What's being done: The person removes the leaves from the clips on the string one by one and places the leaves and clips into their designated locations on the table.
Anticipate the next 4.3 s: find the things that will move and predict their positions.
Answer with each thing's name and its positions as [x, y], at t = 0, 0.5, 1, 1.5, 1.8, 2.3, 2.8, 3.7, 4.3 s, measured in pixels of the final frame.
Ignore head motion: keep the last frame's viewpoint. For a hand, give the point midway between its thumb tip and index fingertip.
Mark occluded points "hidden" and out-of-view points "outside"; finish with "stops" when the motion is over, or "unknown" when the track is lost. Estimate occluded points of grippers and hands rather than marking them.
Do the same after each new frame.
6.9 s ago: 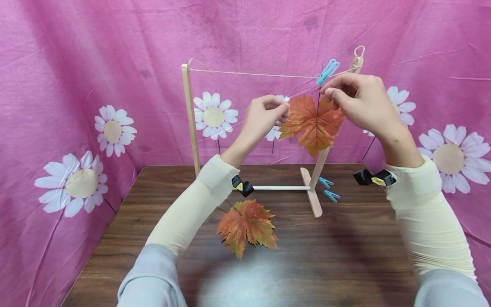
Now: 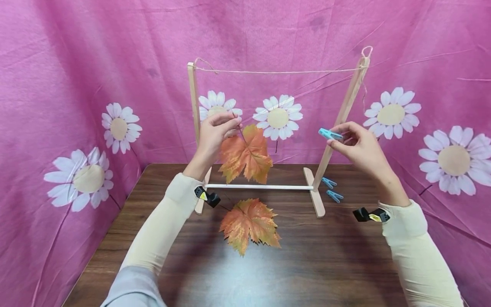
orange maple leaf: [246, 153] [240, 161] [237, 171] [236, 181] [235, 187] [235, 199] [236, 210] [239, 222] [243, 228]
light blue clothespin: [330, 135] [329, 147] [328, 155] [328, 163] [328, 168] [334, 174] [340, 179] [343, 186] [342, 188]
left hand: [242, 117] [231, 126] [225, 138] [223, 149] [221, 157] [220, 170] [217, 182] [218, 201] [219, 211]
right hand: [338, 136] [338, 147] [337, 156] [337, 165] [337, 171] [342, 177] [349, 182] [353, 189] [351, 192]

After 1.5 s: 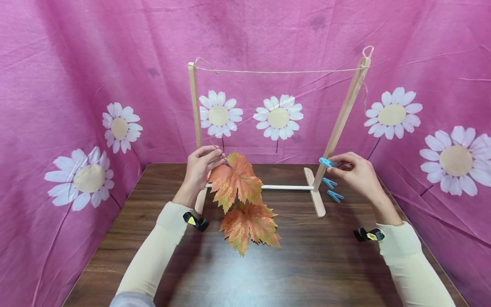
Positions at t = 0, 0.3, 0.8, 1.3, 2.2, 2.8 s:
orange maple leaf: [236, 181] [235, 187] [235, 199] [236, 209] [239, 222] [243, 228]
light blue clothespin: [328, 163] [329, 168] [334, 174] [340, 179] [344, 186] [343, 189]
left hand: [223, 149] [221, 157] [220, 170] [217, 182] [219, 201] [219, 211]
right hand: [338, 165] [338, 171] [343, 177] [350, 182] [354, 189] [352, 192]

